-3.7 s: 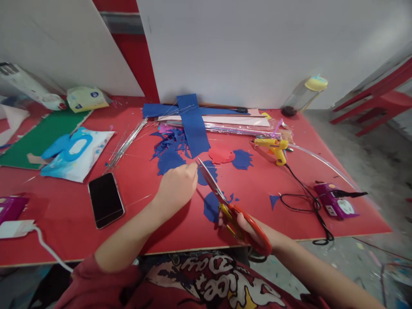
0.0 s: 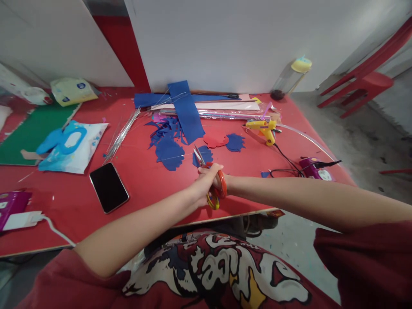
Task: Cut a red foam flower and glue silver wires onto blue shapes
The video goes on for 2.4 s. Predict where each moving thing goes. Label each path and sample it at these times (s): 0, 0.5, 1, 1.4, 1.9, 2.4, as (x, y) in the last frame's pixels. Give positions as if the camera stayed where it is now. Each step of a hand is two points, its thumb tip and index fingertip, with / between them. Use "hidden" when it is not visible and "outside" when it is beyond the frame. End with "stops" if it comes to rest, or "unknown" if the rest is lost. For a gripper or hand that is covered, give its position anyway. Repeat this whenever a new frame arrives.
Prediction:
scissors with red and yellow handles: (209, 174) (209, 174) (214, 179) (213, 179) (228, 174) (229, 174)
left hand: (220, 164)/(221, 176) (227, 180)/(219, 176) (188, 165)/(189, 152) (176, 166)/(181, 165) unknown

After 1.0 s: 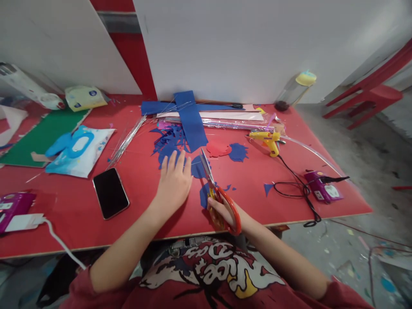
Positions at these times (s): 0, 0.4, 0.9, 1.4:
scissors with red and yellow handles: (216, 190) (214, 190) (229, 186) (230, 186)
left hand: (190, 174)/(191, 161) (178, 174)/(183, 173) unknown
right hand: (206, 197)/(210, 208) (216, 195)/(209, 203) (234, 189)/(217, 197) (238, 189)/(220, 201)

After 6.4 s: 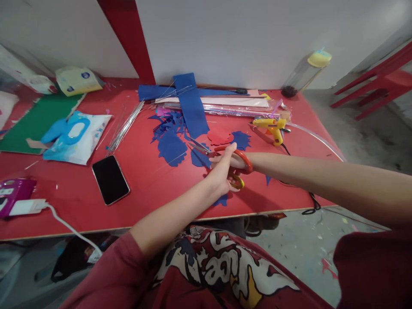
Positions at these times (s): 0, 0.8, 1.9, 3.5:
scissors with red and yellow handles: (218, 157) (220, 166) (220, 172) (218, 163)
long thin silver wire: (178, 156) (188, 154) (192, 156) (178, 152)
left hand: (232, 143)/(235, 160) (180, 161)/(184, 160) (183, 163)/(191, 156) (228, 176)/(221, 169)
right hand: (208, 155)/(213, 162) (214, 169)/(219, 179) (219, 168)/(220, 185) (210, 171)/(215, 179)

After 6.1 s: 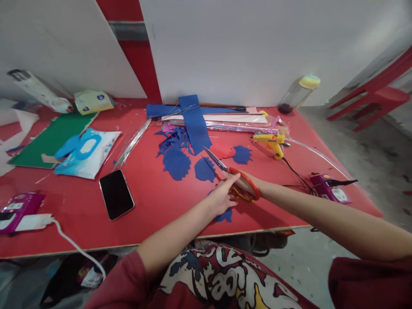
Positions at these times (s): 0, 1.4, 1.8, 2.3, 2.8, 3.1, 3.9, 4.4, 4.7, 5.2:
scissors with red and yellow handles: (230, 173) (241, 172) stops
short silver wire piece: hidden hidden (215, 141) (202, 156) (200, 163) stops
left hand: (240, 173)/(239, 181) (204, 182)/(205, 172) (204, 182)/(205, 174) (207, 187)/(208, 177) (207, 188)/(208, 177) (206, 189)/(208, 176) (206, 190)/(210, 175) (196, 173)/(196, 166) (175, 143)/(171, 139) (167, 134)/(162, 128)
right hand: (219, 173)/(226, 181) (217, 138)/(218, 138) (220, 139)/(217, 137) (207, 154)/(203, 157) (205, 162)/(201, 163) (202, 178)/(201, 166) (195, 184)/(196, 169) (204, 178)/(199, 169) (200, 182)/(196, 177) (200, 182)/(196, 179)

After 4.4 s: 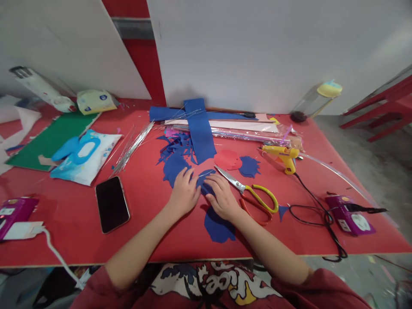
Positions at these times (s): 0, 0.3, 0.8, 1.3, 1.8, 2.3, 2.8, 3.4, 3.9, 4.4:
long thin silver wire: hidden hidden hidden (182, 147) (201, 180) (205, 186) (204, 185) (204, 183) (203, 184) (198, 177)
left hand: (198, 186)/(198, 178) (178, 150)/(174, 145) (169, 139)/(165, 132) (175, 149)/(184, 143) (193, 188)/(200, 188) (202, 188)/(203, 191) (196, 187)/(198, 188) (195, 186)/(195, 186) (196, 188)/(194, 190) (190, 182)/(191, 183)
right hand: (207, 195)/(202, 183) (202, 198)/(198, 191) (202, 199)/(198, 193) (204, 195)/(200, 190) (223, 178)/(218, 172) (213, 182)/(213, 180) (218, 177)/(218, 175) (228, 171)/(227, 171) (260, 207)/(251, 194) (260, 209)/(253, 195)

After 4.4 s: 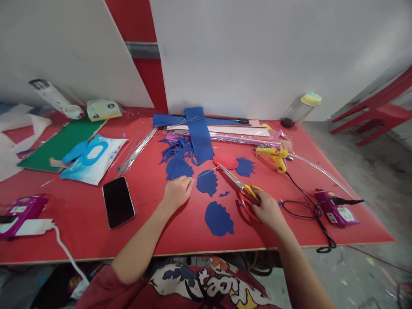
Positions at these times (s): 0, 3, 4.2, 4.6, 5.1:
scissors with red and yellow handles: (245, 188) (234, 207) (228, 214) stops
long thin silver wire: (198, 176) (202, 181) (189, 180) (192, 179) (193, 178)
left hand: (191, 180)/(192, 182) (192, 189)/(198, 181) (178, 186)/(185, 184) (180, 184)/(186, 182) (181, 183)/(187, 180)
right hand: (256, 205)/(249, 193) (233, 215)/(237, 222) (234, 212)/(230, 236) (233, 217)/(230, 239) (233, 217)/(231, 240)

